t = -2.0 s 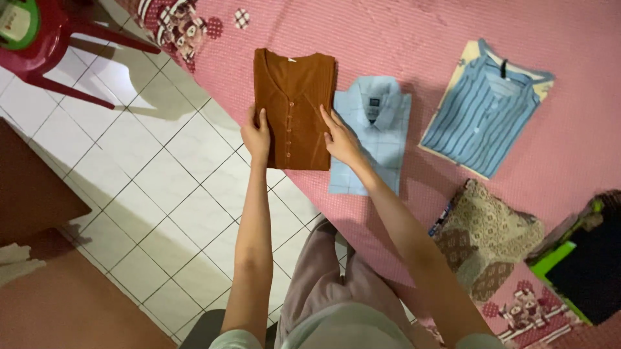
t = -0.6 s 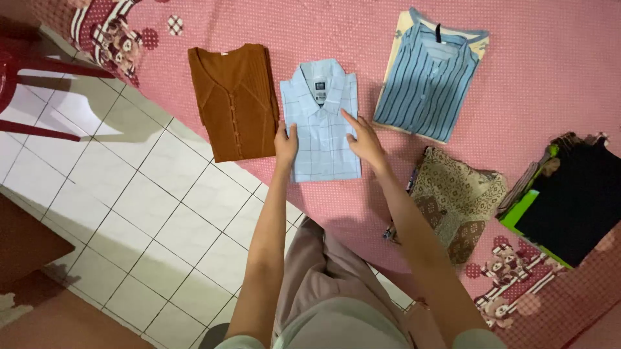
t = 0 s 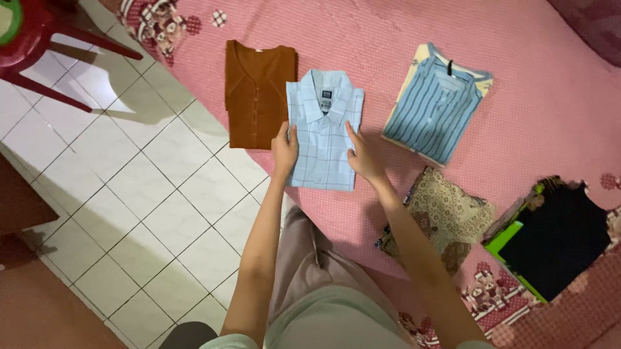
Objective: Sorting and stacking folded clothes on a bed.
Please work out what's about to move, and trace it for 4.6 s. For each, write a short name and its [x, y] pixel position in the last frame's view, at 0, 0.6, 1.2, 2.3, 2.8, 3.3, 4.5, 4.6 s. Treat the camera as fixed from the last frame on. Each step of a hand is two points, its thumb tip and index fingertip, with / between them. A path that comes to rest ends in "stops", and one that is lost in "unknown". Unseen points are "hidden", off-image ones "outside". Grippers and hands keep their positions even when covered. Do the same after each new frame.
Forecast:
light blue checked collared shirt: [323, 132] [276, 103] [271, 102] [275, 110] [293, 103] [295, 97] [304, 119] [304, 119]
left hand: [294, 125]/[292, 125] [245, 102]/[243, 99] [241, 102]/[240, 98] [246, 101]/[241, 103] [268, 93]/[266, 85] [260, 119]/[261, 123] [326, 186]/[322, 166] [329, 193]/[325, 173]
right hand: [350, 151]/[348, 121] [308, 125]/[302, 96] [299, 125]/[295, 94] [298, 118]/[303, 92] [319, 115]/[325, 83] [318, 125]/[320, 128] [367, 187]/[381, 165] [375, 194]/[389, 173]

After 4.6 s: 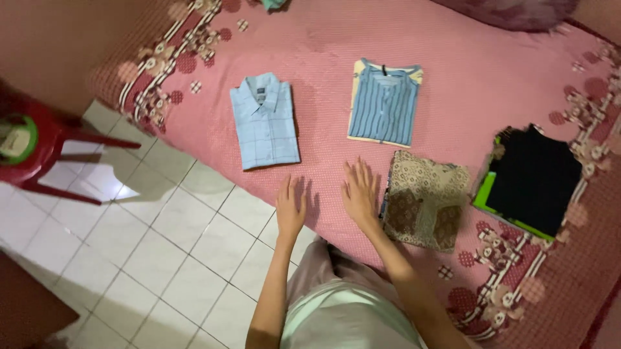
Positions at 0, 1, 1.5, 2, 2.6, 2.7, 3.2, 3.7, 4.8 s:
black collared shirt: [535, 181] [535, 181] [523, 188] [527, 191] [532, 192] [531, 195] [450, 197] [366, 195] [358, 192]
left hand: [304, 194]/[295, 178] [437, 212]/[437, 207] [471, 213]/[463, 205] [478, 197]/[471, 200] [498, 184]/[490, 174] [501, 187]/[496, 177] [421, 195]/[415, 183] [341, 201]/[335, 191] [333, 213]/[327, 209]
right hand: [343, 183]/[347, 161] [492, 235]/[495, 229] [497, 235]/[488, 227] [561, 242]/[556, 246] [554, 212]/[562, 190] [549, 218]/[559, 194] [464, 218]/[470, 191] [391, 214]/[386, 186] [387, 215]/[395, 211]

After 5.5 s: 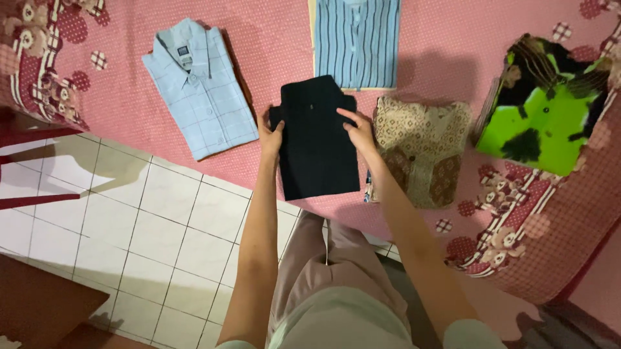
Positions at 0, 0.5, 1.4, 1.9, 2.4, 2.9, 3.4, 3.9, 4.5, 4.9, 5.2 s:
black collared shirt: [316, 140] [314, 152] [313, 181] stops
blue striped shirt: [356, 40] [356, 40] [356, 40] [350, 42] [351, 45] [352, 45] [348, 43] [351, 37] [327, 92] [314, 151] [317, 152]
left hand: [283, 121]/[269, 104] [287, 118]/[271, 101] [318, 56]/[302, 51] [319, 63]/[309, 79] [322, 82]/[310, 95] [319, 87]/[307, 96] [317, 81]/[302, 82] [327, 60]/[323, 36] [299, 114]/[293, 84] [292, 175]/[284, 151] [295, 180]/[278, 171]
right hand: [343, 125]/[338, 109] [351, 113]/[349, 99] [377, 63]/[396, 38] [377, 74]/[388, 76] [381, 87]/[388, 98] [375, 83]/[389, 68] [378, 63]/[374, 49] [380, 63]/[378, 42] [356, 118]/[360, 85] [345, 164]/[342, 138] [350, 166]/[361, 163]

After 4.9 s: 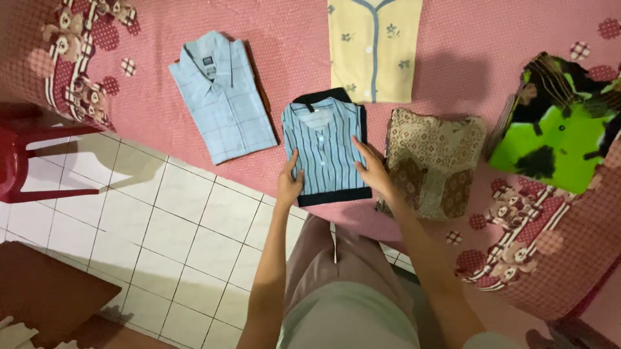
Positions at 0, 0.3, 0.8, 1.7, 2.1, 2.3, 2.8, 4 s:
black collared shirt: [332, 196] [332, 196] [332, 196] [325, 97] [334, 93] [349, 58] outside outside
blue striped shirt: [325, 147] [329, 145] [330, 149] [325, 157] [333, 156] [345, 126] [359, 62] [353, 64]
left hand: [302, 171]/[295, 147] [304, 176]/[288, 167] [310, 190]/[307, 191] [302, 160]/[296, 151] [308, 156]/[304, 145] [321, 123]/[315, 110] [339, 54]/[334, 42] [320, 92]/[318, 91]
right hand: [355, 161]/[352, 135] [360, 164]/[371, 162] [363, 174]/[370, 173] [354, 169]/[346, 144] [363, 164]/[361, 137] [379, 136]/[378, 106] [401, 66]/[406, 28] [401, 79]/[410, 67]

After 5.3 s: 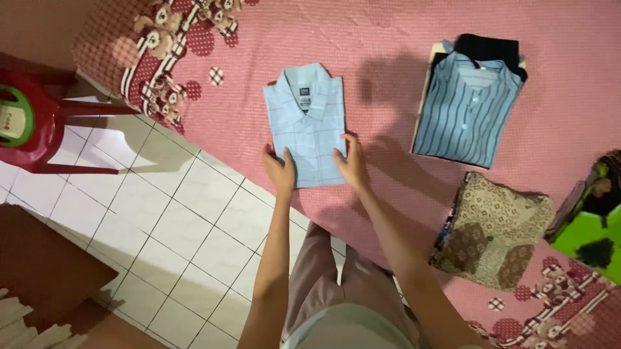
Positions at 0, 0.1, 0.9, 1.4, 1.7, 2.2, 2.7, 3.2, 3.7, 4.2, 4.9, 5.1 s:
light blue checked collared shirt: [308, 128] [304, 133] [323, 140] [446, 111] [492, 91] [493, 87] [490, 89] [478, 91] [479, 103] stops
left hand: [286, 149]/[267, 144] [280, 147]/[266, 145] [293, 141]/[285, 137] [410, 109]/[399, 100] [462, 78]/[451, 75] [463, 81]/[447, 78] [459, 82]/[447, 82] [443, 125]/[431, 117] [500, 86]/[501, 59] [488, 91]/[487, 66] [474, 86]/[469, 63] [476, 87]/[468, 63]
right hand: [335, 149]/[344, 134] [333, 148]/[343, 129] [353, 153]/[348, 131] [473, 139]/[483, 116] [519, 116]/[534, 89] [522, 113]/[535, 86] [517, 115]/[529, 90] [498, 134]/[508, 127] [503, 91]/[517, 70] [494, 91]/[514, 70] [488, 93]/[509, 74] [486, 92]/[509, 74]

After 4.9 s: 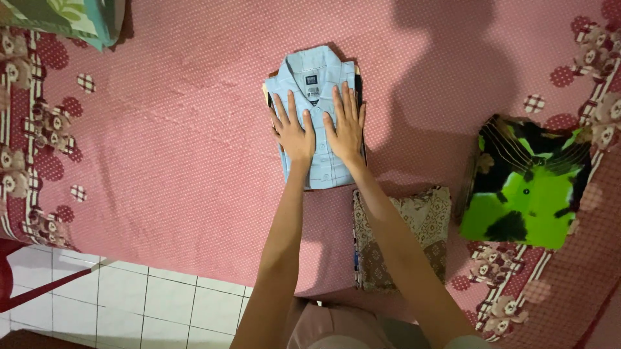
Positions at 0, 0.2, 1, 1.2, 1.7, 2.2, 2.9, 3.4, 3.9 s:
green and black tie-dye shirt: [525, 183] [525, 183] [525, 183] [525, 183] [525, 183] [525, 183] [474, 195] [499, 212] [513, 218]
left hand: [307, 112]/[289, 92] [310, 111]/[289, 92] [302, 170]/[276, 158] [315, 194]/[288, 178] [328, 241]/[320, 224] [347, 248]/[347, 240] [420, 234]/[409, 223] [434, 223]/[424, 211] [463, 222]/[462, 195]
right hand: [323, 113]/[335, 87] [323, 112]/[337, 86] [357, 161]/[370, 139] [376, 186]/[388, 165] [411, 244]/[420, 230] [441, 255]/[441, 244] [468, 233]/[454, 223] [515, 238]/[534, 223] [523, 239]/[537, 206]

